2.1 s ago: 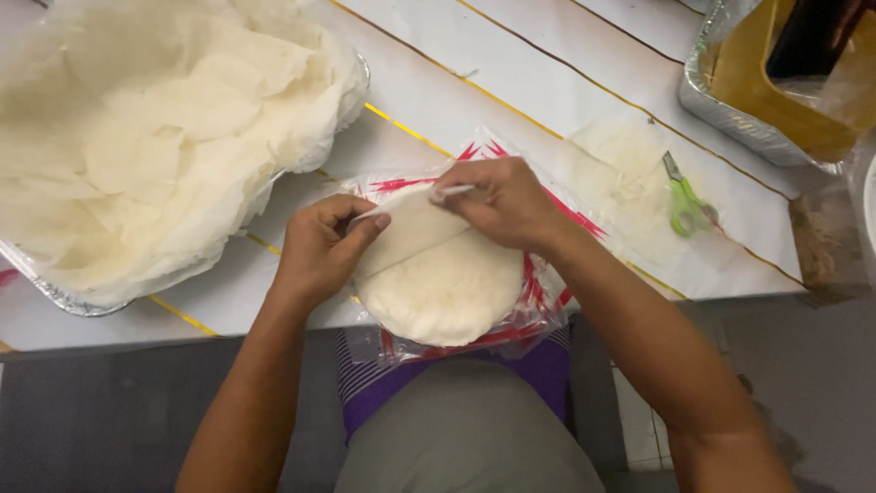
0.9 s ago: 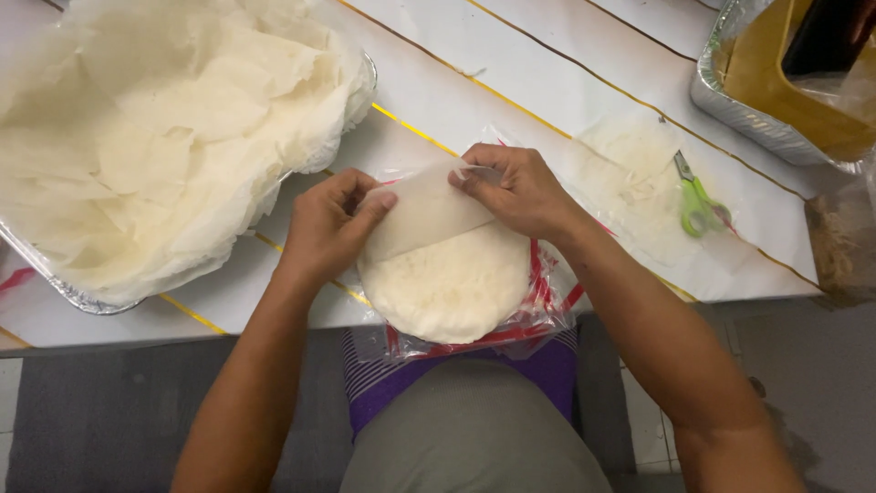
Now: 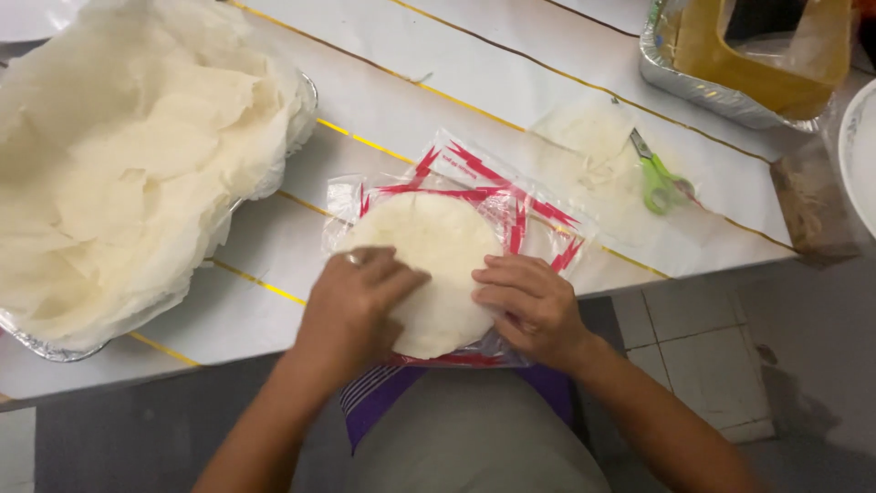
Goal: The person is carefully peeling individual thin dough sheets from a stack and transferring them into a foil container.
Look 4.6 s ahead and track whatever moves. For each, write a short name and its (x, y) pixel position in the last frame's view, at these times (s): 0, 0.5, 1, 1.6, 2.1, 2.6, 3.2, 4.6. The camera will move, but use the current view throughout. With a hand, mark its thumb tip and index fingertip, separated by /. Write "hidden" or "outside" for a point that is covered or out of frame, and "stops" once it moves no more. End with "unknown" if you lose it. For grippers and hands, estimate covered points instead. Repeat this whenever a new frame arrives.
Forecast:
thin translucent round dough sheet: (435, 285) (449, 261) (429, 222) (419, 213) (411, 212) (405, 211) (402, 205) (401, 203)
left hand: (392, 314)/(424, 280) (419, 259)/(423, 260) (395, 183)/(397, 188) (389, 171)/(383, 184) (380, 166)/(378, 182) (375, 164)/(376, 181) (368, 158)/(372, 173) (374, 163)/(373, 174)
right hand: (478, 307)/(475, 297) (478, 259)/(471, 242) (468, 209)/(464, 217) (459, 203)/(459, 209) (457, 193)/(456, 203) (447, 188)/(448, 198) (442, 184)/(443, 193) (441, 200)/(436, 200)

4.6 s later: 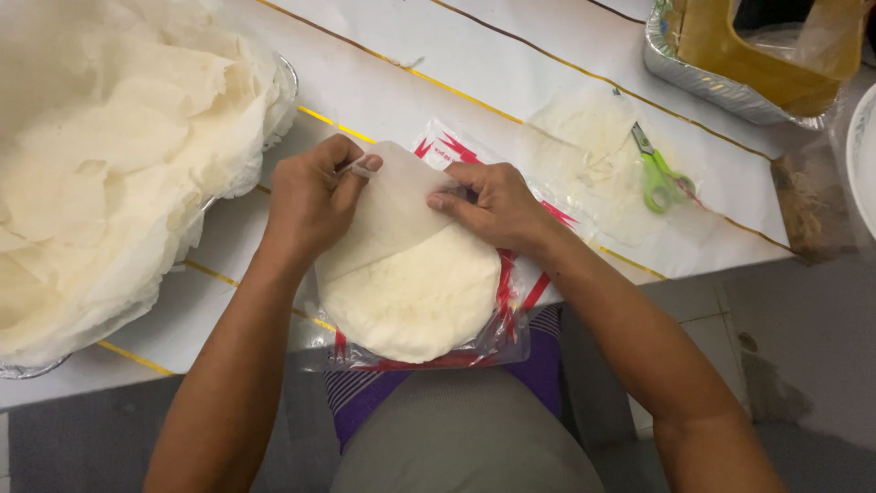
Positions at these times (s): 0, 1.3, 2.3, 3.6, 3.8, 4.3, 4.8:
thin translucent round dough sheet: (394, 203) (381, 201) (430, 272) (379, 222) (376, 218) (370, 211) (366, 206)
left hand: (364, 159)/(364, 171) (353, 158)/(346, 171) (390, 297)/(398, 299) (350, 182)/(349, 186) (349, 173)/(345, 179) (340, 161)/(336, 173) (331, 157)/(325, 172)
right hand: (437, 200)/(432, 200) (429, 208)/(428, 198) (458, 272)/(461, 217) (422, 217)/(419, 219) (417, 214)/(418, 219) (417, 207)/(418, 212) (398, 196)/(397, 202)

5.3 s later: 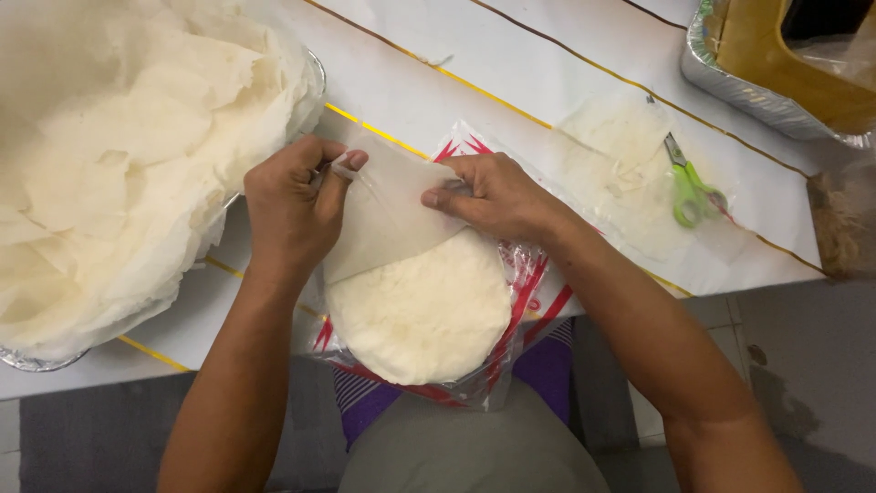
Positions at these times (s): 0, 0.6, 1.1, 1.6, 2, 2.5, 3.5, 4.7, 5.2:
thin translucent round dough sheet: (387, 205) (387, 199) (390, 196) (388, 212) (388, 201) (389, 190) (394, 173) (401, 154) (404, 154)
left hand: (354, 150)/(349, 163) (356, 141)/(349, 155) (359, 143)/(350, 154) (342, 195)/(335, 199) (344, 162)/(345, 165) (341, 140)/(342, 150) (345, 122)/(347, 135) (349, 100)/(349, 117) (373, 132)/(351, 107)
right hand: (429, 201)/(420, 201) (423, 196)/(415, 194) (428, 194)/(425, 196) (425, 190)/(423, 190) (427, 185)/(425, 192) (426, 168)/(430, 185) (426, 148)/(431, 169) (440, 138)/(426, 137) (436, 136)/(432, 133)

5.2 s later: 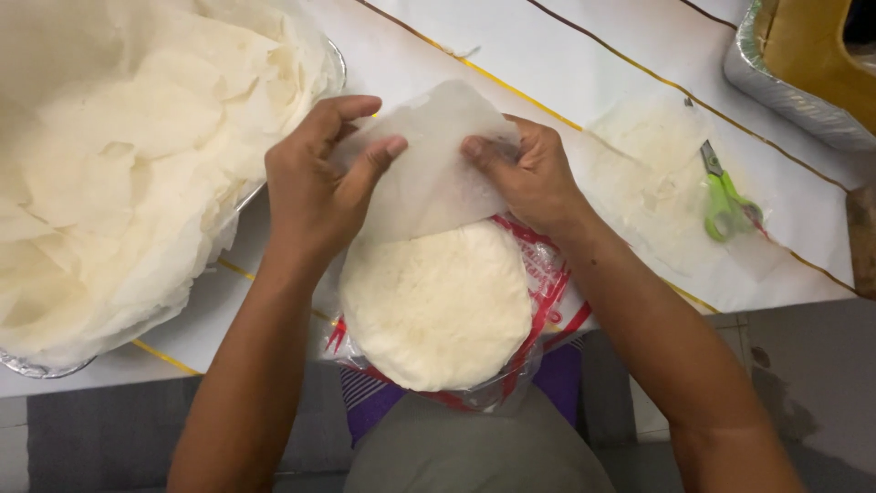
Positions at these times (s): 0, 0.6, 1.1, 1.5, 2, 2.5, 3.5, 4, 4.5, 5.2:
thin translucent round dough sheet: (428, 162) (418, 164) (417, 167) (410, 181) (409, 185) (426, 167) (434, 151) (433, 144) (434, 139) (436, 127)
left hand: (397, 139)/(373, 110) (358, 148)/(358, 147) (362, 151)/(360, 147) (361, 163)/(363, 149) (456, 311)/(438, 285) stops
right hand: (464, 143)/(458, 138) (457, 130)/(457, 151) (449, 155)/(459, 136) (419, 133)/(398, 115) (429, 117)/(417, 112) (437, 92)/(434, 90) (445, 73)/(443, 77) (445, 63)/(443, 65) (447, 55)/(447, 60) (440, 45)/(446, 47)

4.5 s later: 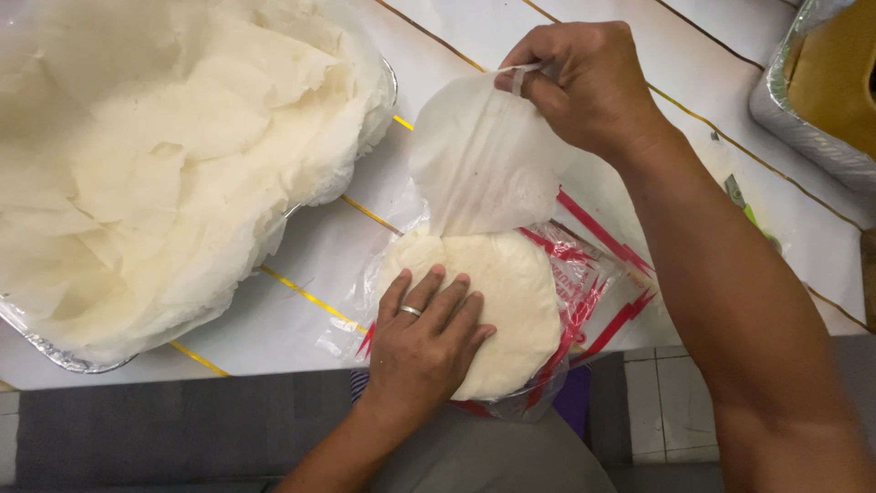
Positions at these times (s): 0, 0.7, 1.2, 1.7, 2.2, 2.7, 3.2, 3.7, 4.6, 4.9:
thin translucent round dough sheet: (483, 155) (485, 143) (484, 139) (489, 125) (497, 129) (507, 151) (464, 365) (473, 422) (505, 369) (502, 358)
left hand: (493, 320)/(475, 302) (495, 317)/(476, 301) (493, 317)/(473, 301) (491, 316)/(472, 301) (489, 317)/(470, 302) (490, 334)/(474, 308) (374, 321)/(428, 279) (454, 396)/(473, 356) (457, 333)/(473, 309) (459, 329)/(468, 304)
right hand: (504, 76)/(504, 81) (498, 66)/(503, 69) (498, 60)/(500, 65) (507, 45)/(509, 52) (532, 50)/(530, 48) (546, 75)/(552, 71) (513, 410)/(505, 400) outside/(539, 434) (572, 347)/(562, 328) (569, 328)/(563, 309)

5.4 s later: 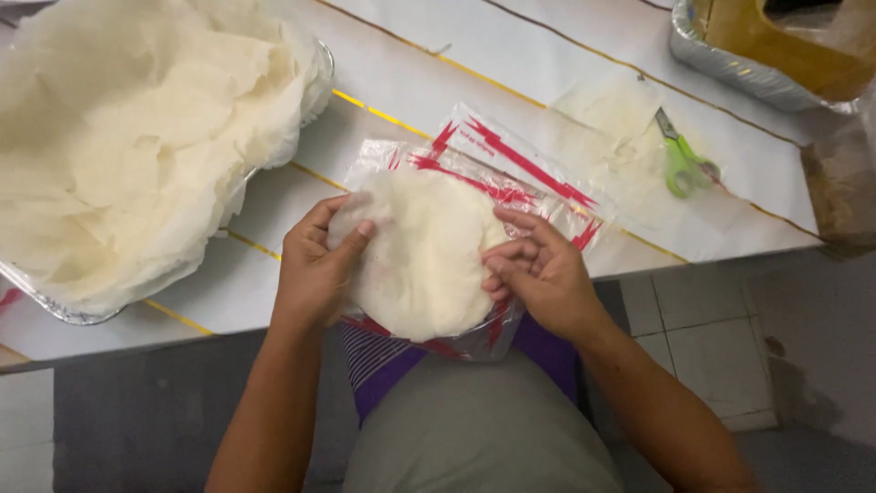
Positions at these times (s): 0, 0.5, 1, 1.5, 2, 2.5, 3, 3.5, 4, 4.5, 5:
thin translucent round dough sheet: (415, 255) (410, 259) (410, 262) (412, 261) (412, 254) (422, 263) (423, 264) (426, 263) (431, 265) (441, 242) (434, 252)
left hand: (366, 222)/(361, 202) (358, 263)/(340, 218) (357, 290)/(335, 235) (356, 302)/(328, 240) (377, 315)/(367, 275) (392, 280)/(386, 284) (400, 268)/(398, 281) (396, 262)/(395, 278) (410, 295)/(401, 269) (378, 274)/(373, 276) (364, 266)/(376, 263)
right hand: (494, 265)/(499, 209) (494, 267)/(495, 227) (473, 309)/(487, 271) (447, 326)/(440, 317) (467, 300)/(463, 308) (482, 280)/(474, 287) (469, 281)/(464, 255) (484, 281)/(459, 266) (499, 269)/(490, 257) (515, 189)/(513, 173) (496, 187)/(496, 177)

